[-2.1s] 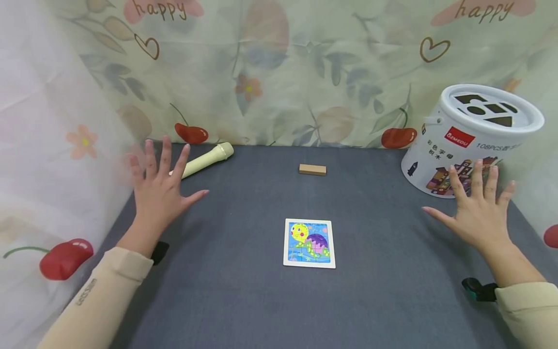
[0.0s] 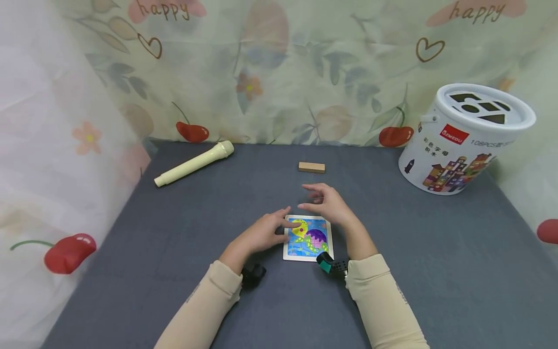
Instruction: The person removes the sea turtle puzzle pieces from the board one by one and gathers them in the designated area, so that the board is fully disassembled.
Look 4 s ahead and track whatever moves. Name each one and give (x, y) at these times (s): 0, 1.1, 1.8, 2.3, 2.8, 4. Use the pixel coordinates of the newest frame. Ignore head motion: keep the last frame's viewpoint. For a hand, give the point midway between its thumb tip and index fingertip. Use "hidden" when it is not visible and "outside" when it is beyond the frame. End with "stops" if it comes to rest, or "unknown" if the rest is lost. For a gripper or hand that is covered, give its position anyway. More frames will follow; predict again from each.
right hand: (300, 196) (295, 219) (295, 219) (294, 219) (294, 218) (298, 213)

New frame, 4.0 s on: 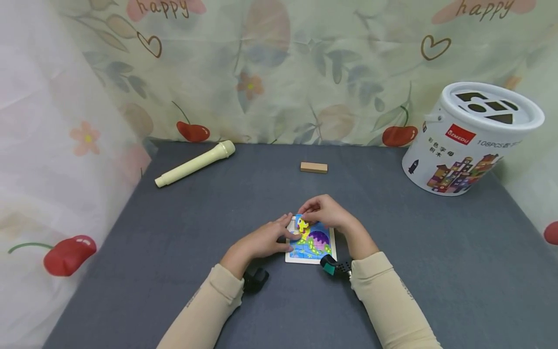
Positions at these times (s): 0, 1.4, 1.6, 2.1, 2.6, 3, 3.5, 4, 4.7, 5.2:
blue and yellow corner puzzle piece: (302, 222) (344, 216) (345, 216) (345, 217) (344, 218) stops
right hand: (300, 214) (342, 209) (342, 209) (343, 210) (342, 212) (342, 214) (341, 213) (327, 212) (310, 220) (310, 221)

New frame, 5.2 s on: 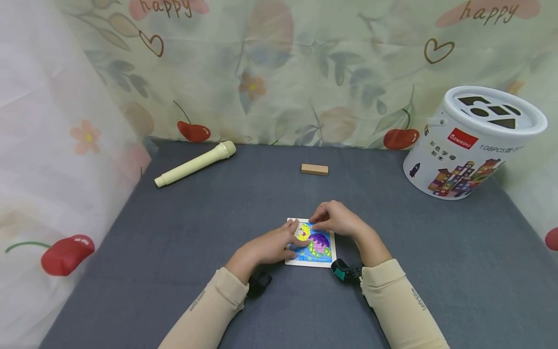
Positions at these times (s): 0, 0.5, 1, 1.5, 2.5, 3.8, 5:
yellow and blue turtle head puzzle piece: (310, 228) (310, 228) (310, 227) (310, 227) (310, 227) (355, 219) (364, 220)
right hand: (310, 223) (310, 225) (309, 222) (309, 223) (308, 222) (351, 213) (362, 215)

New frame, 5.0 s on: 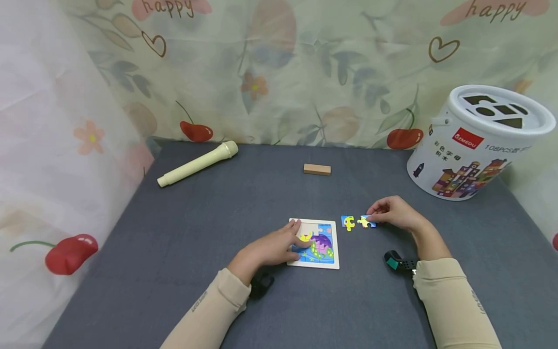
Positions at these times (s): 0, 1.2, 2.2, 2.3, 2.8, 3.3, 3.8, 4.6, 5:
right hand: (365, 215) (363, 216) (337, 212) (331, 212) (321, 222) stops

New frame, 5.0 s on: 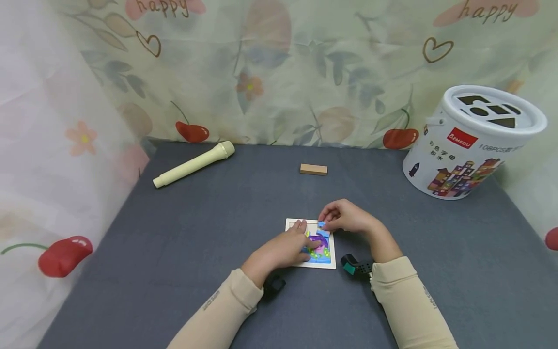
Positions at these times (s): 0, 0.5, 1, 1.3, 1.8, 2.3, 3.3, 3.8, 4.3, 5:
blue and purple corner puzzle piece: (323, 229) (339, 223) (363, 214) (373, 216) (382, 220) stops
right hand: (319, 223) (334, 215) (356, 207) (367, 209) (376, 213) (379, 215) (378, 216) (378, 215) (378, 216) (366, 207)

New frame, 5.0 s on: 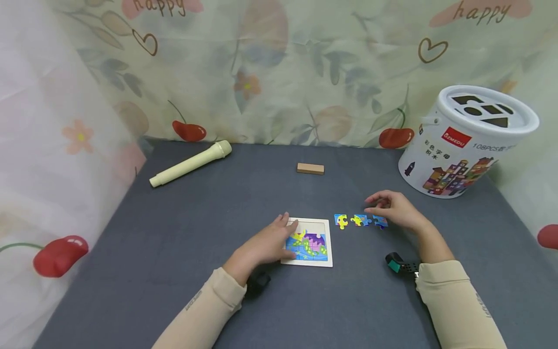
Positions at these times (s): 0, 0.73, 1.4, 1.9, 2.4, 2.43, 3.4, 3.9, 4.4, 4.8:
blue and yellow edge puzzle piece: (294, 240) (294, 240) (294, 240) (292, 239) (293, 239) (293, 239) (295, 238) (296, 237) (319, 236) (334, 235)
right hand: (362, 206) (306, 224) (296, 235) (296, 235) (296, 235) (296, 235) (295, 233) (298, 229) (319, 228) (335, 229)

